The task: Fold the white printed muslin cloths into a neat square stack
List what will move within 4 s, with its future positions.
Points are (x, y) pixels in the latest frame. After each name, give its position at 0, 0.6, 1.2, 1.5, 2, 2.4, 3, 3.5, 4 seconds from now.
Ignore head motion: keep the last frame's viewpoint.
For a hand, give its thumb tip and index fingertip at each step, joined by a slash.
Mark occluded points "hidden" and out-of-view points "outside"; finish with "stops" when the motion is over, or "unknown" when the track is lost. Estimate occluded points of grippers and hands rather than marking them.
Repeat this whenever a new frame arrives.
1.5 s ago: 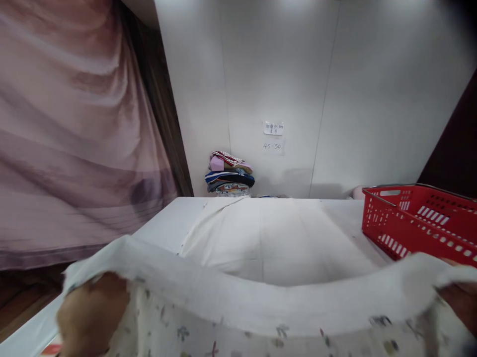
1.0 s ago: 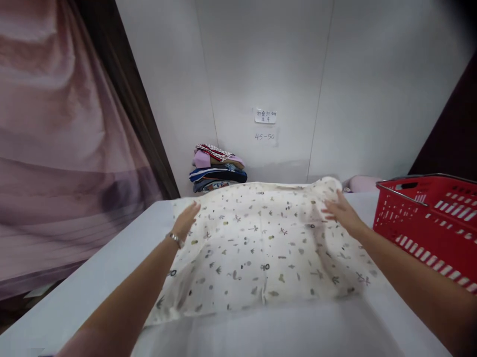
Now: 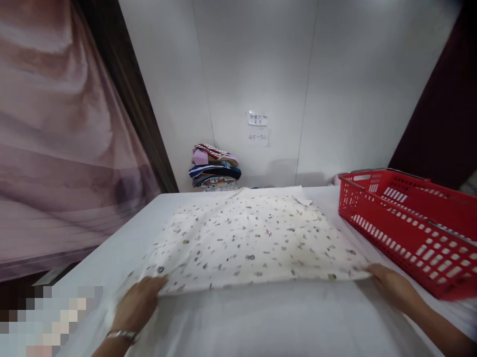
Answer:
white printed muslin cloth: (250, 243) (249, 266) (240, 243) (242, 239) (240, 245) (243, 272) (229, 279) (221, 279) (226, 279)
right hand: (372, 275)/(361, 270) (341, 244)/(331, 237) (306, 210)/(307, 216) (299, 229)/(296, 231) (313, 206)/(312, 208) (303, 290)/(299, 287) (260, 281)/(262, 258) (268, 275)/(264, 272) (274, 280)/(266, 277)

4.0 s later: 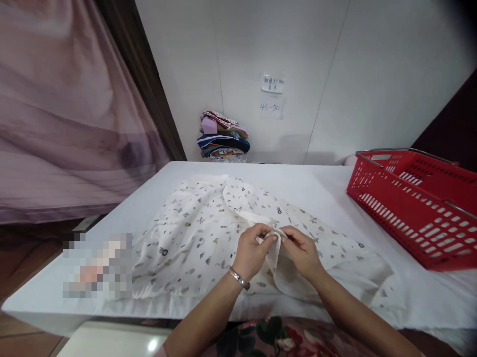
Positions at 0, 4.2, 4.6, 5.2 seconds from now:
white printed muslin cloth: (238, 233) (264, 251) (263, 248) (255, 246)
left hand: (274, 237)/(274, 237) (236, 241)/(235, 242) (230, 220)/(229, 221) (243, 270)/(240, 264)

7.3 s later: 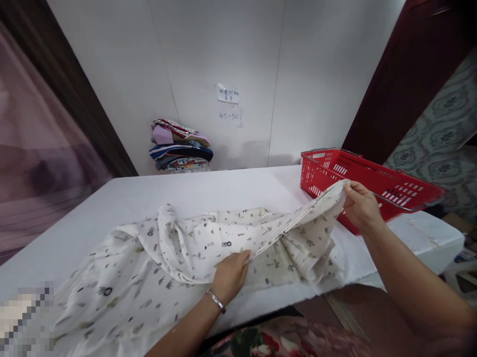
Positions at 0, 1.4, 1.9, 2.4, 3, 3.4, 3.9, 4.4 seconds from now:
white printed muslin cloth: (209, 253) (238, 270) (230, 208) (222, 130) (241, 212) (248, 229) (249, 227) (250, 225)
right hand: (344, 186)/(345, 185) (390, 172)/(391, 175) (304, 147)/(308, 150) (331, 114)/(334, 117) (333, 216)/(333, 213) unknown

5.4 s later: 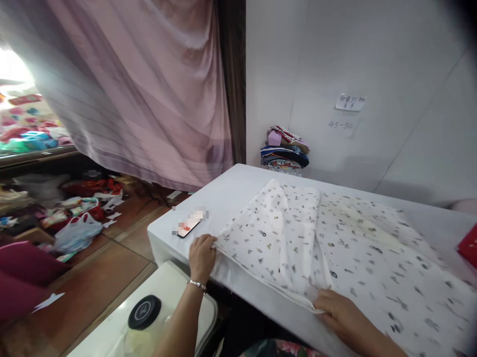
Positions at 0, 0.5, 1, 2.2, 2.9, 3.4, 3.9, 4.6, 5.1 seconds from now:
white printed muslin cloth: (335, 250) (352, 258) (358, 258) (354, 256) (353, 256) (351, 257) (352, 258) (328, 257) (326, 257)
left hand: (208, 246)/(216, 238) (281, 272)/(291, 277) unknown
right hand: (322, 311)/(323, 324) (305, 271)/(296, 260) (289, 266)/(288, 250) (285, 272)/(274, 264) (281, 263)/(276, 265) (279, 258)/(275, 259) (278, 253)/(275, 251) (282, 309)/(273, 285) (281, 307)/(272, 292)

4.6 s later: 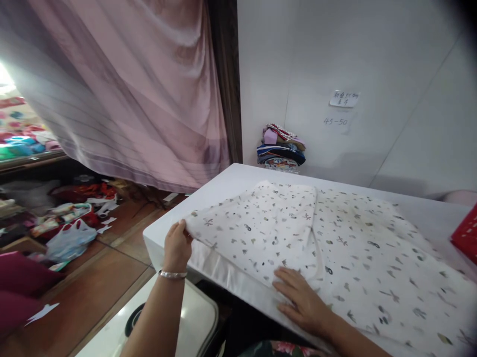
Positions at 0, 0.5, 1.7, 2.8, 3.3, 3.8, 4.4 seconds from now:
white printed muslin cloth: (328, 253) (326, 253) (297, 213) (287, 230) (271, 219) (261, 213) (258, 221)
left hand: (189, 219)/(190, 221) (198, 232)/(199, 234) (220, 244)/(223, 243) unknown
right hand: (284, 307)/(274, 284) (283, 305)/(274, 291) (261, 191)/(258, 188) (265, 145)/(264, 147) (247, 145)/(246, 147) (241, 162)/(239, 163) (227, 196)/(224, 197)

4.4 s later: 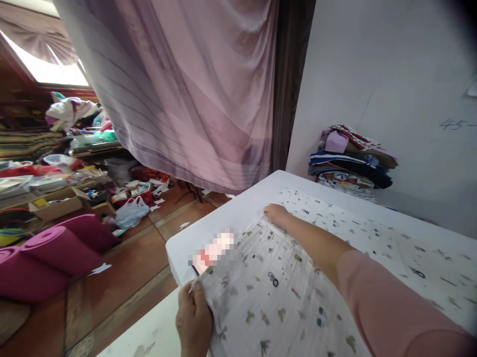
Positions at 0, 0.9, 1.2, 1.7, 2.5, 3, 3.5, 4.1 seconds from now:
white printed muslin cloth: (317, 278) (317, 283) (320, 283) (319, 285) (320, 248) (327, 245) (321, 283) (311, 268)
right hand: (268, 215)/(264, 215) (262, 220)/(259, 222) (259, 225)/(256, 226) (256, 222)/(254, 223) (244, 236)/(243, 239) (251, 234)/(243, 229) (260, 221)/(260, 217) (269, 210)/(270, 209)

